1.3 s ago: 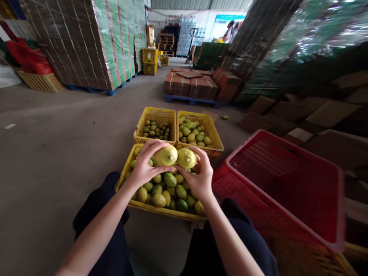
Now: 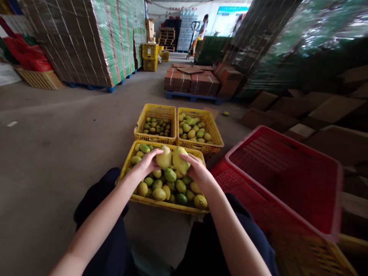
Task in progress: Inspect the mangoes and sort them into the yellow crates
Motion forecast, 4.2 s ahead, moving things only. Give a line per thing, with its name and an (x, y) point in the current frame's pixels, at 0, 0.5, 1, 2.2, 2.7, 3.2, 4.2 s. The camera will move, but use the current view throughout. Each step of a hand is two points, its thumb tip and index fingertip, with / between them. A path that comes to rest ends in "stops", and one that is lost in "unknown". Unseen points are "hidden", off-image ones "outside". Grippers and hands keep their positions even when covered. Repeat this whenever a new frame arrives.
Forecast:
elongated yellow-green mango: hidden (177, 160) (176, 152) (174, 160) (165, 149) (151, 154) (159, 160)
plump pale yellow mango: (164, 158) (160, 155) (159, 153) (154, 155) (160, 162) (172, 156) (174, 154)
left hand: (164, 149)/(166, 151) (159, 144)/(165, 150) (154, 140)/(163, 145) (150, 148)/(155, 144) (156, 145)/(158, 149) (141, 136)/(150, 146) (151, 142)/(156, 149)

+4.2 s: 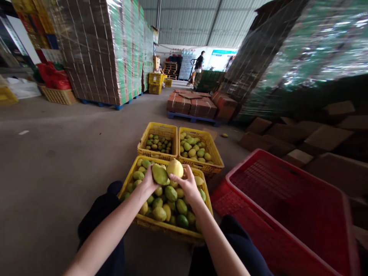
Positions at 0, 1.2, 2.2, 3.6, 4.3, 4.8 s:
elongated yellow-green mango: (160, 175) (162, 177) (164, 166) (159, 166) (159, 170) (161, 176)
plump pale yellow mango: (175, 169) (184, 178) (183, 171) (188, 172) (187, 175) (185, 177)
left hand: (154, 157)/(158, 164) (162, 160)/(166, 167) (162, 159)/(167, 159) (156, 157)/(164, 154) (158, 159)/(163, 156) (163, 161)/(167, 164)
right hand: (169, 174)/(176, 167) (191, 165)/(180, 169) (188, 165)/(186, 166) (193, 164)/(187, 161) (193, 164)/(185, 163) (191, 164)/(186, 165)

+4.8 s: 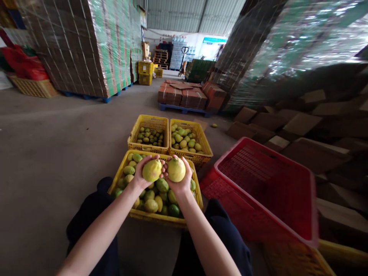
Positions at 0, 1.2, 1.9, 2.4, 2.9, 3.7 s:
elongated yellow-green mango: (152, 170) (150, 167) (145, 159) (147, 162) stops
left hand: (153, 155)/(157, 157) (151, 155)/(154, 154) (143, 151)/(147, 144) (145, 152)/(150, 145) (146, 153)/(151, 148) (145, 154)/(149, 149)

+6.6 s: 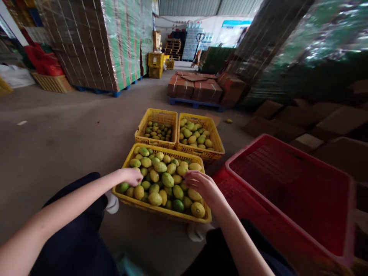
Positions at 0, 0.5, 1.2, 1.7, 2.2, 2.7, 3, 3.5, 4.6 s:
large green mango: hidden hidden (180, 187) (190, 184) (206, 194) (207, 192) (197, 189) (197, 191) (213, 176)
left hand: (134, 185)/(136, 187) (147, 170)/(151, 160) (157, 149)/(157, 153) (126, 167)/(127, 167) (146, 153)/(145, 152) (153, 154)/(148, 153) (153, 153)/(148, 152) (153, 154)/(149, 151) (174, 170)/(174, 164)
right hand: (189, 173)/(189, 174) (202, 172)/(199, 173) (180, 170)/(175, 174) (192, 170)/(191, 173) (204, 184)/(206, 184) (202, 185)/(201, 184) (194, 180)/(195, 181) (194, 182)/(197, 182) (215, 168)/(207, 168)

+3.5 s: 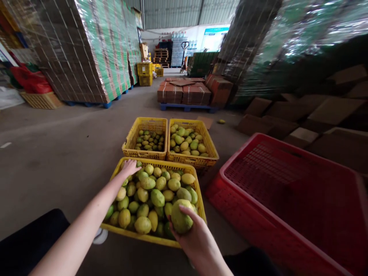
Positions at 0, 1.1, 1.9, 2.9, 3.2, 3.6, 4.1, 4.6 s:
large green mango: (182, 216) (198, 195) (221, 191) (197, 173) (165, 182) (149, 182) (155, 187) (155, 186)
small yellow mango: hidden hidden hidden (160, 161) (139, 167) (134, 175) (139, 182) (141, 179)
left hand: (141, 167)/(137, 164) (164, 184)/(164, 177) (169, 177)/(167, 177) (157, 160)/(162, 162) (146, 163)/(146, 161) (132, 160)/(134, 165) (135, 167)/(142, 178) (135, 164)/(145, 175)
right hand: (177, 204)/(182, 202) (200, 185)/(192, 184) (228, 182)/(209, 179) (202, 172)/(197, 171) (153, 194)/(169, 172) (142, 187)/(148, 171) (146, 193)/(153, 175) (146, 191)/(154, 174)

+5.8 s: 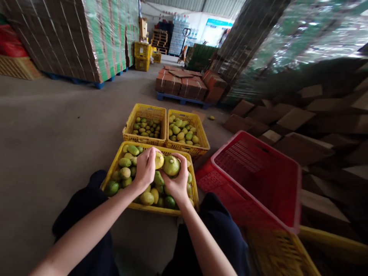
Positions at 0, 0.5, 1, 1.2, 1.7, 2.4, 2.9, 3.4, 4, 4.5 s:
large green mango: (171, 166) (174, 163) (174, 165) (174, 166) (174, 169) (176, 162) (176, 166) (210, 164) (186, 169) (171, 210)
small yellow mango: (158, 159) (158, 159) (153, 159) (152, 156) (157, 164) (157, 154) (153, 159) (163, 222) hidden hidden
left hand: (154, 147)/(162, 157) (154, 147)/(156, 152) (150, 149)/(161, 150) (148, 147)/(159, 148) (151, 144)/(162, 157) (154, 150)/(160, 144) (154, 150)/(158, 145) (179, 204)/(178, 207) (143, 150)/(147, 146) (151, 157)/(155, 159)
right hand: (161, 169)/(172, 157) (165, 163)/(177, 158) (180, 154)/(174, 157) (179, 153)/(172, 157) (182, 155)/(172, 161) (181, 154)/(176, 155) (183, 154)/(177, 153) (217, 155)/(213, 150) (191, 160)/(186, 158) (167, 192)/(168, 195)

